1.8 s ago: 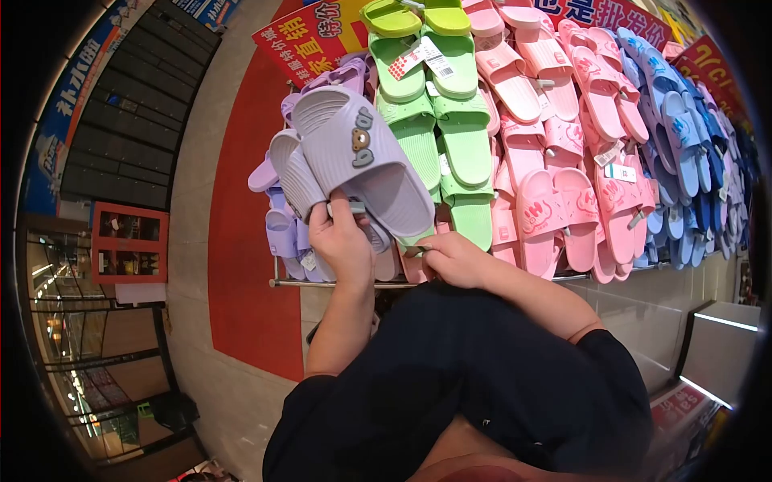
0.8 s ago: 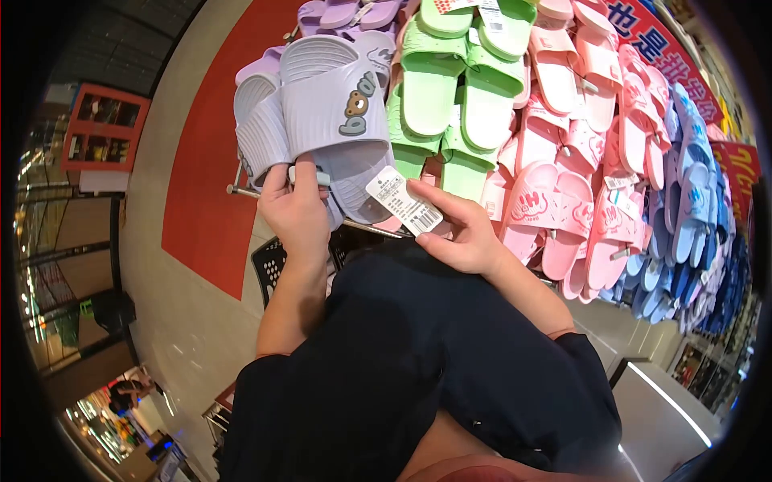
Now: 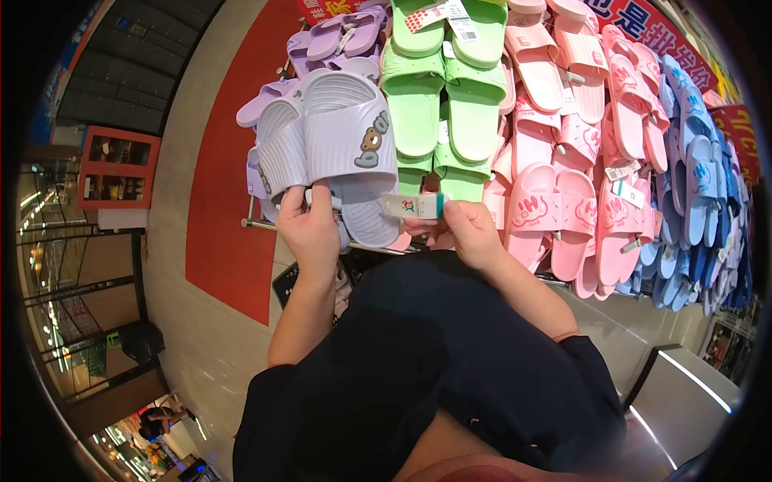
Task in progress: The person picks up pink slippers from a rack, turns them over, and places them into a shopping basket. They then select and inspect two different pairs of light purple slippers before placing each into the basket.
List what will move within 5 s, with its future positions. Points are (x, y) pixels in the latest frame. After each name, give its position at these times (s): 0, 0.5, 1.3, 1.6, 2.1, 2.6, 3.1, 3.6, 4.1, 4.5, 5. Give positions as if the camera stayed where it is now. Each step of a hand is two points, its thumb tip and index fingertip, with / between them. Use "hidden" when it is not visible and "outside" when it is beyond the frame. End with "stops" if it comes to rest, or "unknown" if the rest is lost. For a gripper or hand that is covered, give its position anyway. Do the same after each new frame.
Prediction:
light purple slippers with brown bear emblem: (332, 151) (333, 166) (295, 327) (320, 311) (334, 291) stops
light purple slippers with Hi Bear print: (352, 66) (352, 66) (352, 66) (352, 66) (352, 66) (352, 66) (276, 82) (182, 94) (215, 209) (284, 235) (406, 265)
left hand: (320, 178)/(325, 179) (311, 202)/(304, 191) (284, 335)/(282, 333) (308, 323)/(309, 320) (248, 264)/(246, 259) (323, 120)/(319, 119) (321, 107)/(315, 115) (249, 124)/(261, 123) (273, 167)/(287, 175) (281, 195)/(285, 192) (318, 239)/(318, 235)
right hand: (442, 204)/(413, 206) (424, 208)/(411, 203) (376, 240)/(369, 239) (371, 226)/(367, 225) (392, 210)/(385, 209) (420, 211)/(412, 207) (418, 211)/(409, 206) (344, 226)/(338, 172) (366, 240)/(359, 243) (418, 260)/(398, 215) (447, 277)/(466, 217)

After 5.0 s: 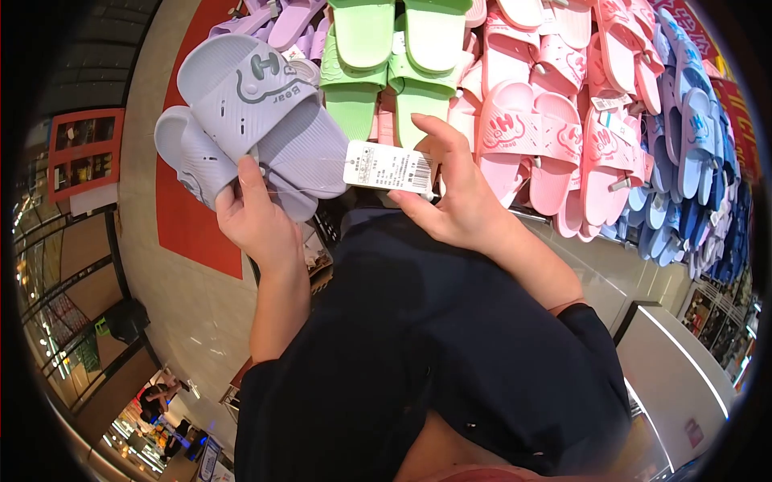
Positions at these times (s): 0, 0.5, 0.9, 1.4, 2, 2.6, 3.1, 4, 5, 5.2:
light purple slippers with Hi Bear print: (251, 123) (237, 196) (205, 263) (267, 253) (279, 246) (274, 241) stops
light purple slippers with brown bear emblem: (290, 118) (290, 118) (290, 118) (290, 118) (290, 118) (290, 118) (286, 105) (268, 76) (281, 76) (288, 85)
left hand: (245, 163)/(248, 159) (241, 220)/(253, 223) (219, 268)/(221, 275) (284, 267)/(280, 269) (287, 250)/(286, 253) (274, 222)/(273, 219) (286, 126)/(271, 125) (220, 103)/(233, 101) (233, 103)/(250, 85) (239, 113)/(257, 94)
right hand: (399, 196)/(417, 116) (363, 220)/(359, 225) (354, 173)/(348, 172) (347, 171)/(347, 171) (395, 182)/(389, 179) (401, 182)/(395, 175) (415, 171)/(407, 162) (339, 215)/(327, 173) (401, 239)/(380, 237) (461, 196)/(404, 230)

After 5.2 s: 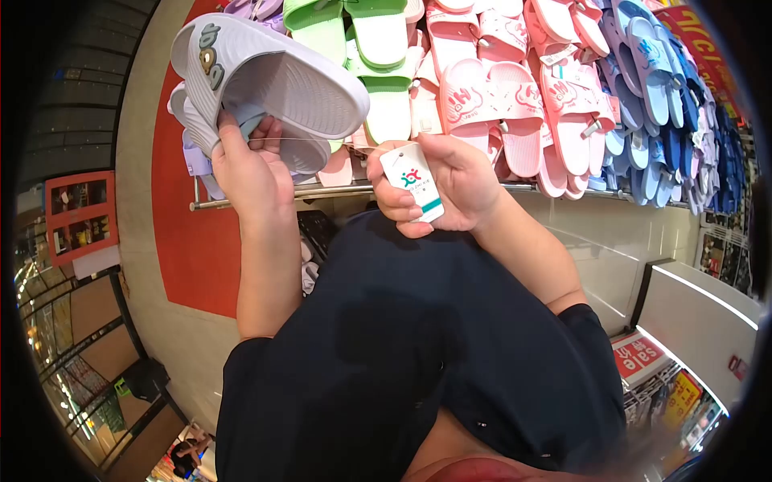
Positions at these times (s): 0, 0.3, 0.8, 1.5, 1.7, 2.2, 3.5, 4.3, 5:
light purple slippers with brown bear emblem: (259, 90) (244, 96) (219, 128) (213, 279) (259, 286) (277, 262) (299, 281) stops
black shopping basket with blue handle: (314, 247) (314, 247) (314, 247) (314, 247) (314, 247) (314, 247) (256, 265) (267, 295) (280, 322)
left hand: (221, 116)/(235, 102) (202, 133)/(214, 117) (186, 165)/(199, 148) (216, 296)/(219, 300) (252, 296)/(251, 296) (264, 275)/(264, 268) (296, 327)/(293, 329) (344, 335)/(349, 347) (358, 305)/(357, 314)
right hand: (417, 138)/(371, 176) (421, 141)/(382, 177) (361, 171)/(354, 172) (373, 173)/(367, 170) (381, 168)/(376, 168) (370, 170)/(367, 168) (394, 172)/(393, 167) stops

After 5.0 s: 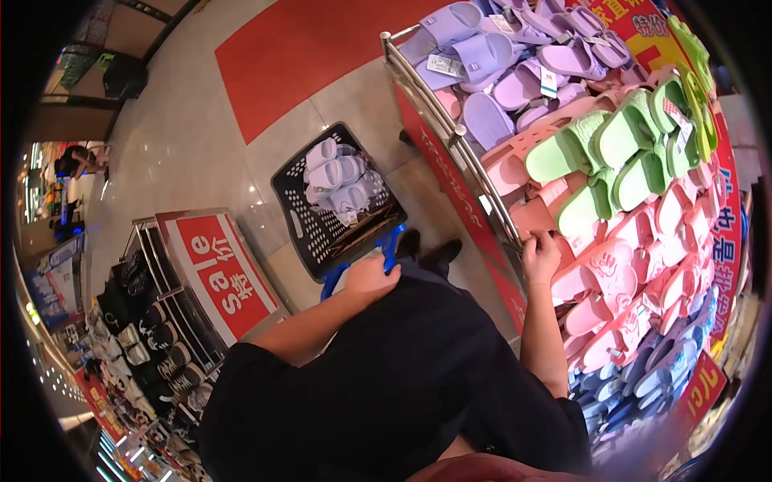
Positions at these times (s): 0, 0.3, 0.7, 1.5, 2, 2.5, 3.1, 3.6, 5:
black shopping basket with blue handle: (338, 202) (342, 208) (339, 206) (353, 227) (366, 242) (405, 257) (378, 259) (368, 250) (404, 242)
left hand: (398, 267)/(381, 268) (407, 256)/(390, 263) (401, 253)/(382, 257) (399, 258)/(384, 256) (398, 255)/(381, 249) (416, 280)/(402, 270) (424, 279)/(412, 272) (433, 286)/(416, 286) (422, 277)/(408, 273)
right hand: (532, 237)/(531, 234) (537, 238)/(536, 234) (533, 240)/(535, 240) (511, 305)/(525, 295) (483, 374)/(482, 370) (478, 378)/(473, 376) (494, 370)/(490, 370) (518, 344)/(514, 343) (502, 368)/(498, 366)

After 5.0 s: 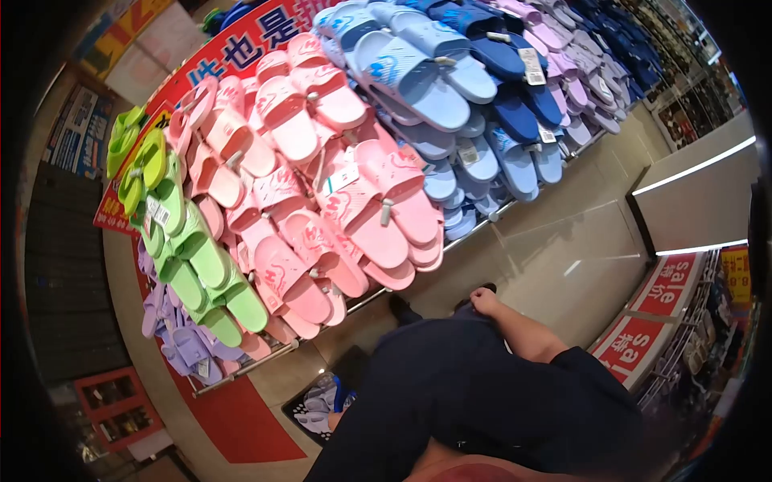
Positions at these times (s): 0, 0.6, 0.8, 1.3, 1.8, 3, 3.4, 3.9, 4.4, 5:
light purple slippers with brown bear emblem: (317, 407) (317, 407) (317, 407) (317, 407) (317, 407) (317, 407) (317, 407) (317, 407) (317, 407) (575, 214)
black shopping basket with blue handle: (326, 404) (386, 366) (406, 351) (444, 321) (499, 297) (568, 238) (582, 223) (596, 211) (598, 207) (579, 229)
left hand: (344, 401)/(343, 410) (413, 336)/(402, 343) (437, 321)/(425, 326) (458, 316)/(444, 320) (508, 294)/(496, 303) (595, 198)/(594, 212) (621, 187)/(619, 198) (636, 192)/(635, 202) (647, 199)/(646, 211) (587, 213)/(576, 216)
right hand: (470, 296)/(470, 298) (549, 284)/(545, 286) (570, 303)/(566, 306) (585, 289)/(582, 294) (613, 231)/(609, 232) (604, 166)/(602, 168) (606, 144)/(602, 146) (608, 143)/(604, 145) (617, 139)/(615, 141) (620, 137)/(618, 138)

